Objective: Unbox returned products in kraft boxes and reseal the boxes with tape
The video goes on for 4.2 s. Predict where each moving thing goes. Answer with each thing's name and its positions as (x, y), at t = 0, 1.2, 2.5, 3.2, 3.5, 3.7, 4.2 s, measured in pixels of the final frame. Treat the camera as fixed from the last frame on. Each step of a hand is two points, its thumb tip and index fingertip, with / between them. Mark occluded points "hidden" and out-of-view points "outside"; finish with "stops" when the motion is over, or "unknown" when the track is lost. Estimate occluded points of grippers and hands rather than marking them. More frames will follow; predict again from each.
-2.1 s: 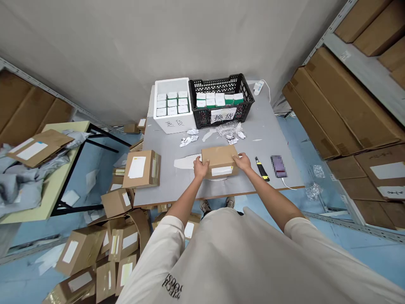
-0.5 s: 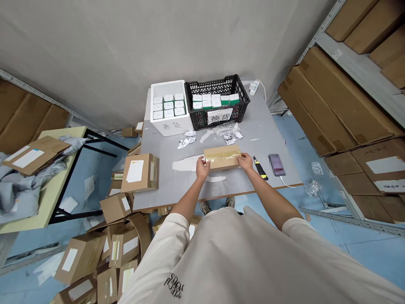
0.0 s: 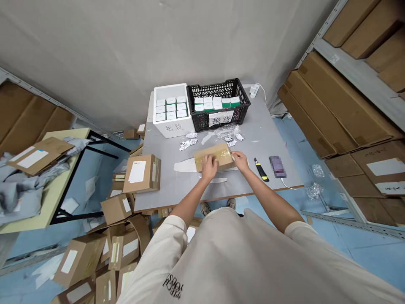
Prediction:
small taped kraft box with white label: (214, 157) (205, 157) (223, 151) (207, 157) (207, 158) (211, 158) (213, 157)
left hand: (216, 160)/(216, 156) (204, 163)/(198, 157) (214, 158)/(211, 150) (196, 164)/(194, 156) (198, 167)/(195, 159) (201, 167)/(198, 159) (211, 173)/(211, 161)
right hand: (234, 153)/(230, 154) (223, 154)/(218, 151) (233, 153)/(233, 145) (217, 162)/(217, 157) (218, 164)/(218, 157) (223, 164)/(222, 158) (252, 167)/(253, 163)

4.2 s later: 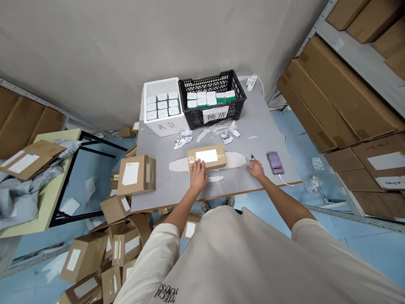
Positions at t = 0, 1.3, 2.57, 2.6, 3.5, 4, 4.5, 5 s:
black and yellow utility knife: (256, 165) (235, 151) (194, 156) (194, 156) (201, 156) (200, 156) (199, 157) (206, 156)
left hand: (205, 174)/(205, 161) (202, 175)/(204, 163) (196, 179)/(197, 165) stops
right hand: (248, 166)/(249, 161) (233, 149)/(232, 149) (198, 158)/(198, 156) (199, 158)/(199, 156) (203, 158)/(203, 156) (202, 158)/(202, 157) (206, 157)/(204, 157) (211, 157)/(211, 156)

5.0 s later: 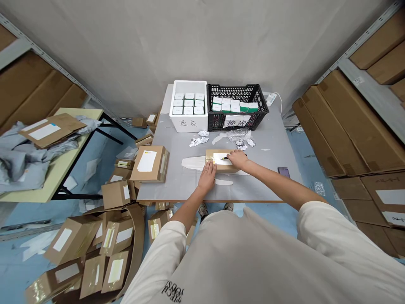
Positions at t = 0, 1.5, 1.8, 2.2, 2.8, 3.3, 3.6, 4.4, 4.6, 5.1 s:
black and yellow utility knife: (228, 157) (257, 160) (252, 157) (249, 158) (251, 160) (260, 169) (262, 165) (254, 165) stops
left hand: (212, 179)/(217, 164) (233, 169)/(232, 159) (233, 171)/(233, 161) (233, 171)/(233, 162) (232, 171)/(234, 161) (232, 169)/(234, 160) (234, 168)/(235, 156) (232, 158)/(233, 150) stops
right hand: (231, 159)/(230, 159) (258, 162)/(255, 161) (255, 160)/(253, 160) (253, 160)/(252, 160) (253, 162)/(253, 163) (254, 170)/(257, 171) (258, 163)/(258, 166) (255, 168)/(251, 162) (252, 167)/(249, 161) (252, 165)/(250, 159)

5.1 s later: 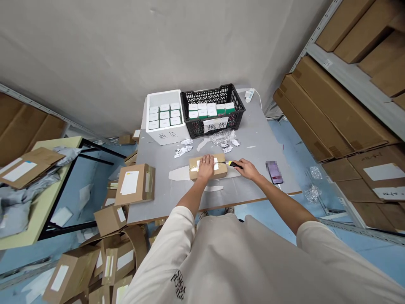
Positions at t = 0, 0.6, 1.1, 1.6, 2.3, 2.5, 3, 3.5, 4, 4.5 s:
small taped kraft box with white label: (208, 166) (209, 168) (207, 170) (209, 166) (208, 165) (206, 170) (202, 175) stops
black and yellow utility knife: (235, 165) (237, 157) (214, 160) (220, 167) (229, 160) (228, 165) (230, 172) (232, 167) (230, 169) (238, 173)
left hand: (214, 165)/(213, 157) (214, 165)/(213, 157) (205, 181)/(205, 177) (203, 170)/(204, 166) (215, 184)/(214, 164) (205, 186)/(212, 168) (211, 183)/(214, 172) (212, 184)/(214, 173) (211, 185)/(214, 174) (212, 174)/(213, 165)
right hand: (235, 168)/(233, 163) (237, 160)/(236, 154) (214, 163)/(215, 161) (220, 170)/(221, 168) (227, 162)/(229, 162) (225, 164)/(226, 165) (227, 169)/(229, 174) (233, 171)/(232, 171) (230, 171)/(230, 171) (235, 172)/(235, 174)

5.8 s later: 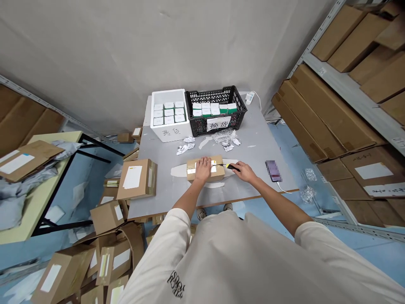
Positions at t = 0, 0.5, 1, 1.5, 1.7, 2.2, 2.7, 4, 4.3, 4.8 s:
small taped kraft box with white label: (205, 168) (207, 168) (206, 168) (207, 169) (206, 168) (216, 173) (213, 167) (211, 166) stops
black and yellow utility knife: (234, 167) (234, 165) (237, 158) (225, 165) (225, 164) (234, 163) (233, 167) (210, 164) (207, 164) (206, 164)
left hand: (211, 166)/(211, 158) (212, 166)/(212, 158) (213, 167)/(212, 158) (199, 181)/(193, 168) (198, 178)/(192, 166) (203, 171)/(199, 161) (203, 180)/(197, 167) (203, 183)/(204, 170) stops
right hand: (233, 170)/(230, 164) (235, 169)/(231, 163) (238, 162)/(236, 155) (225, 169)/(223, 165) (224, 168)/(223, 163) (233, 166)/(233, 162) (231, 170)/(231, 167) (210, 165)/(209, 165) (208, 165)/(208, 166) (206, 164)/(207, 166)

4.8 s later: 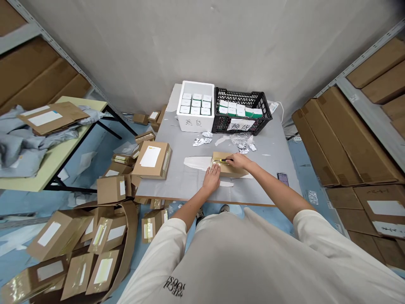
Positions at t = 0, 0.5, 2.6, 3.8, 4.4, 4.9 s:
black and yellow utility knife: (226, 160) (227, 161) hidden (259, 162) stops
left hand: (218, 179)/(222, 166) (218, 179)/(222, 166) (222, 177)/(224, 166) (237, 174)/(239, 164) stops

